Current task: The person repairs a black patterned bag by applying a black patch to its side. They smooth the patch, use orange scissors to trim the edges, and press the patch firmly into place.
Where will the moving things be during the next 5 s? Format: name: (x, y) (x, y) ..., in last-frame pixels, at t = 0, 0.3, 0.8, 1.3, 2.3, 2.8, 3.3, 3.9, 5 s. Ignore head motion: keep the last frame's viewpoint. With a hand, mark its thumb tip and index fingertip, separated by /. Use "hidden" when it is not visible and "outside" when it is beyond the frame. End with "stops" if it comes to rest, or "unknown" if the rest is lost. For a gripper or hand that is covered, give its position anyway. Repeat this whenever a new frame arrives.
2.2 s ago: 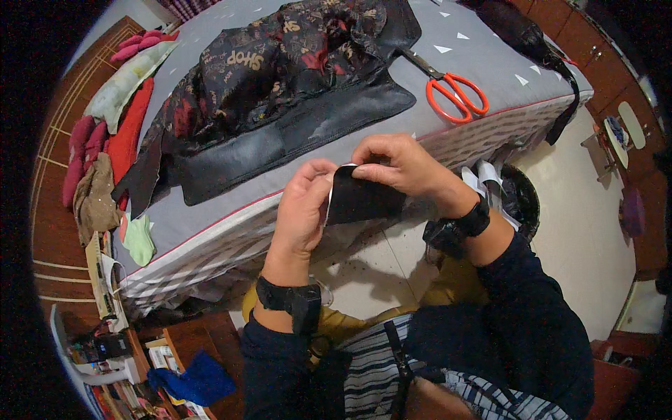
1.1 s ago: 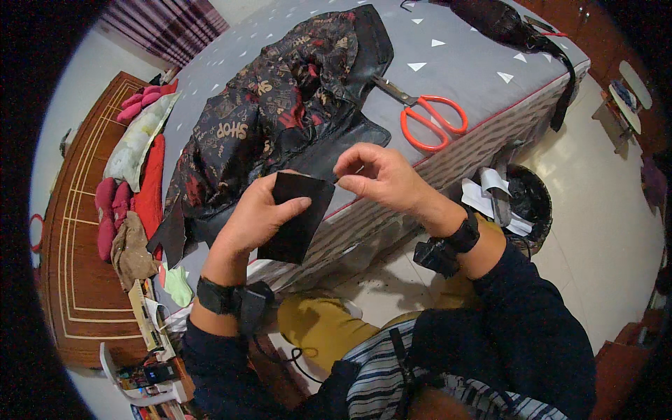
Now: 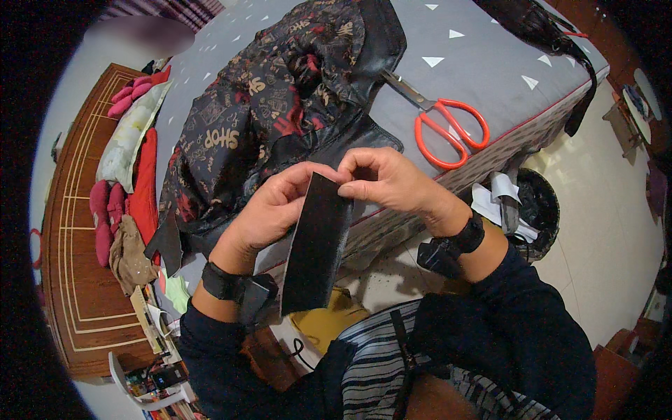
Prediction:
black leather patch: (316, 244) (311, 242) (310, 210) (303, 219) (331, 223) (314, 212) (304, 203) (318, 193) (337, 177)
white backing paper: hidden hidden hidden hidden (306, 216) (295, 196) (328, 217) hidden (355, 198)
left hand: (321, 193)/(334, 174) (328, 201)/(328, 185) (303, 188)/(313, 176) (321, 188)/(322, 172) (302, 212)/(315, 195) (304, 204)/(310, 195) (298, 179)/(298, 180) (319, 174)/(313, 173) (344, 157)/(330, 163)
right hand: (338, 193)/(341, 188) (338, 196)/(341, 189) (342, 172)/(349, 173) (332, 186)/(339, 185) (337, 181)/(345, 181) (341, 177)/(347, 176) (375, 142)/(368, 113) (380, 152)/(366, 139) (386, 151)/(375, 142)

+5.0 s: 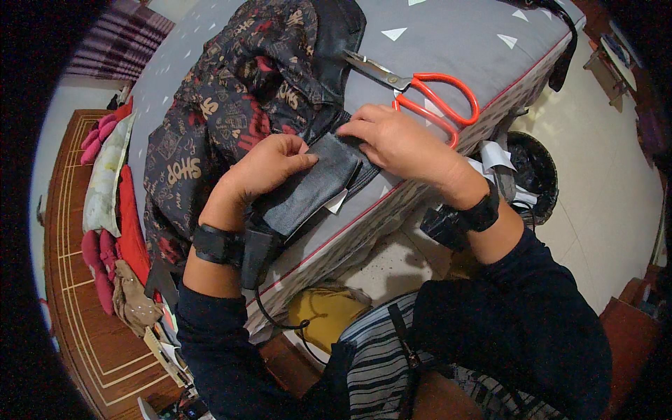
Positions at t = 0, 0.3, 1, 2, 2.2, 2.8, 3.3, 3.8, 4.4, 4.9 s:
black leather patch: (312, 184) (312, 182) (313, 182) (324, 162) (323, 160) (323, 160) (320, 162) (342, 163) (347, 157) (340, 162)
left hand: (315, 160)/(302, 170) (316, 160)/(304, 169) (312, 161)/(300, 161) (339, 192)/(347, 174) (337, 195)/(352, 176) (339, 198)/(353, 175) (340, 193)/(354, 173) (346, 183)/(339, 156) (351, 169)/(330, 134) (352, 176)/(322, 141)
right hand: (360, 145)/(346, 137) (363, 140)/(338, 126) (362, 139)/(338, 126) (363, 139)/(340, 126) (358, 141)/(340, 130) (357, 142)/(339, 130) (362, 140)/(340, 127) (362, 139)/(353, 130) (364, 141)/(357, 131) (366, 137)/(339, 124)

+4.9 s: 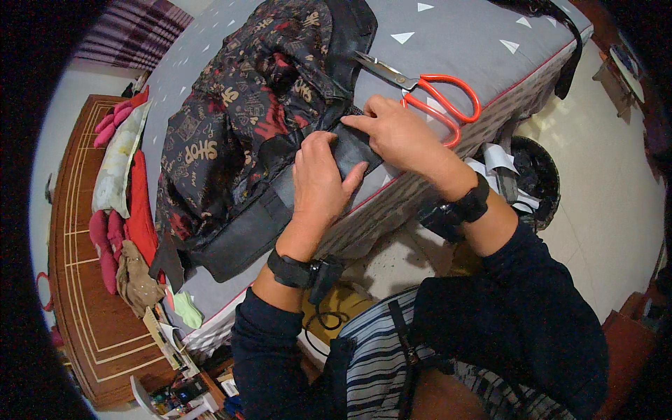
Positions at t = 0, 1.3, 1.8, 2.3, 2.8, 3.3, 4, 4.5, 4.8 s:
black leather patch: (346, 153) (355, 157) (350, 158) (340, 155) (318, 170) (307, 157) (323, 126) (314, 161) (313, 164)
white backing paper: hidden hidden hidden hidden (333, 185) (333, 185) (322, 167) (326, 188) (319, 193)
left hand: (357, 167)/(330, 133) (347, 166)/(350, 137) (348, 171)/(340, 132) (344, 172)/(330, 131) (297, 217)/(273, 177) (291, 180)/(249, 149) (324, 166)/(307, 140) (296, 179)/(297, 161) (298, 179)/(292, 165)
right hand: (372, 131)/(348, 118) (395, 163)/(373, 156) (371, 163)/(352, 143) (357, 149)/(342, 128) (369, 152)/(352, 139) (346, 163)/(332, 144) (339, 164)/(346, 152) (357, 168)/(346, 161) (355, 170)/(346, 161)

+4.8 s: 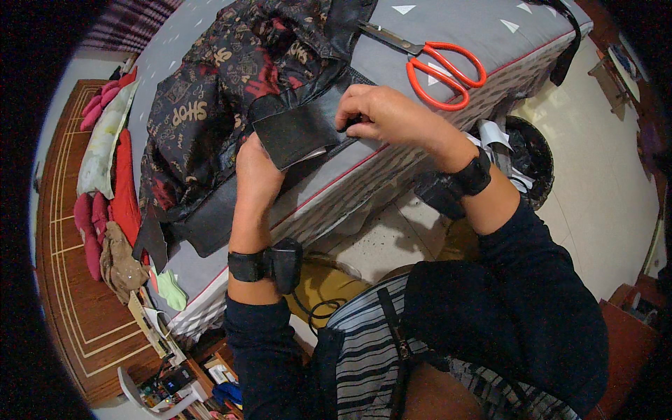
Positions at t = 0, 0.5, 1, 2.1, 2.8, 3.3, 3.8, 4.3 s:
white backing paper: (312, 155) (252, 140) (255, 139) (255, 168) (242, 178) (225, 163) (230, 170) (240, 170)
left hand: (290, 143)/(283, 129) (263, 141)/(262, 156) (272, 151)/(259, 161) (261, 168)/(244, 176) (202, 190)/(188, 179) (276, 150)/(253, 118) (277, 153)/(263, 125) (282, 181)/(275, 169)
right hand: (350, 134)/(342, 124) (345, 135)/(343, 122) (345, 136)/(343, 122) (346, 138)/(323, 126) (335, 144)/(323, 123) stops

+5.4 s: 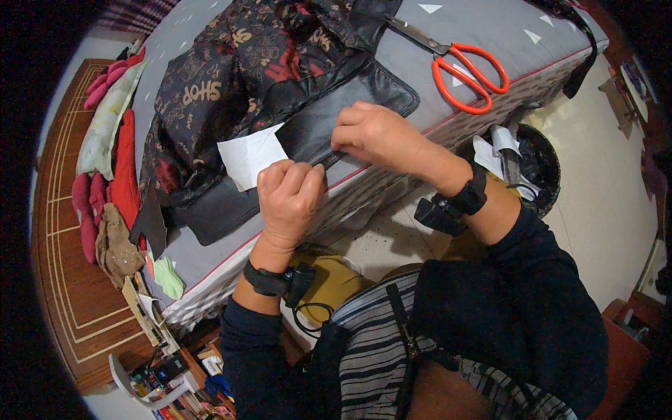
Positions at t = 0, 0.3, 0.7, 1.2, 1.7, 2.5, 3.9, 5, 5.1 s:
black leather patch: (323, 126) (323, 124) (320, 126) (320, 128) (321, 129) (325, 129) (316, 131) (336, 130) (338, 132)
white backing paper: (252, 156) (252, 156) (252, 156) (245, 163) (209, 241) stops
left hand: (316, 179)/(320, 168) (316, 181)/(321, 168) (305, 180)/(304, 165) (219, 167)/(199, 138) (276, 176)/(279, 161) (304, 165)/(295, 147) (340, 173)/(331, 159) (341, 155)/(314, 120) (342, 156)/(316, 121)
right hand: (344, 149)/(343, 145) (343, 148)/(344, 144) (349, 159)/(328, 157) (347, 159)/(324, 150) (355, 156)/(324, 152) (352, 163)/(321, 164) (347, 144)/(328, 125) (329, 101)/(314, 95) (343, 114)/(324, 110)

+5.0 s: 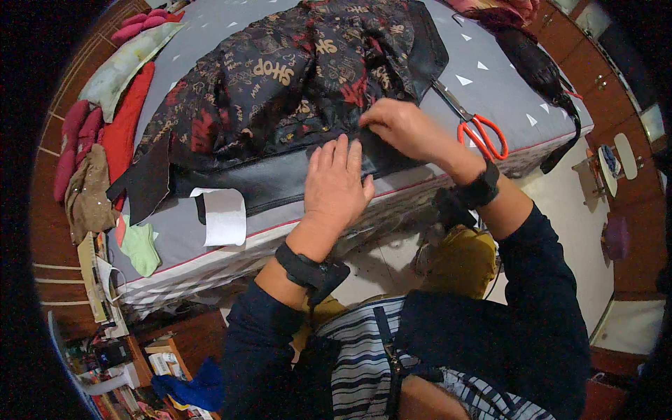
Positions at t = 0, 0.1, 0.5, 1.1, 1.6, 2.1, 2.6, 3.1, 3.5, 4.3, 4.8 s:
black leather patch: (370, 155) (371, 158) (380, 150) (386, 154) (379, 150) (376, 156) (368, 155) (365, 154) (365, 155) (405, 148) (408, 154)
left hand: (367, 178)/(355, 140) (367, 179)/(356, 141) (370, 176)/(362, 142) (389, 184)/(377, 137) (371, 178)/(354, 141) (378, 126)/(373, 114) (377, 120)/(365, 113) (374, 117)/(365, 113) (378, 118)/(365, 115) (392, 158)/(403, 128) (407, 168)/(415, 138)
right hand: (372, 129)/(362, 120) (380, 144)/(365, 135) (398, 147)/(387, 131) (402, 150)/(396, 129) (411, 144)/(402, 125) (393, 161)/(389, 136) (393, 168)/(388, 137) (392, 168)/(388, 137) (391, 169)/(388, 138) (427, 147)/(425, 127) (427, 147)/(424, 128)

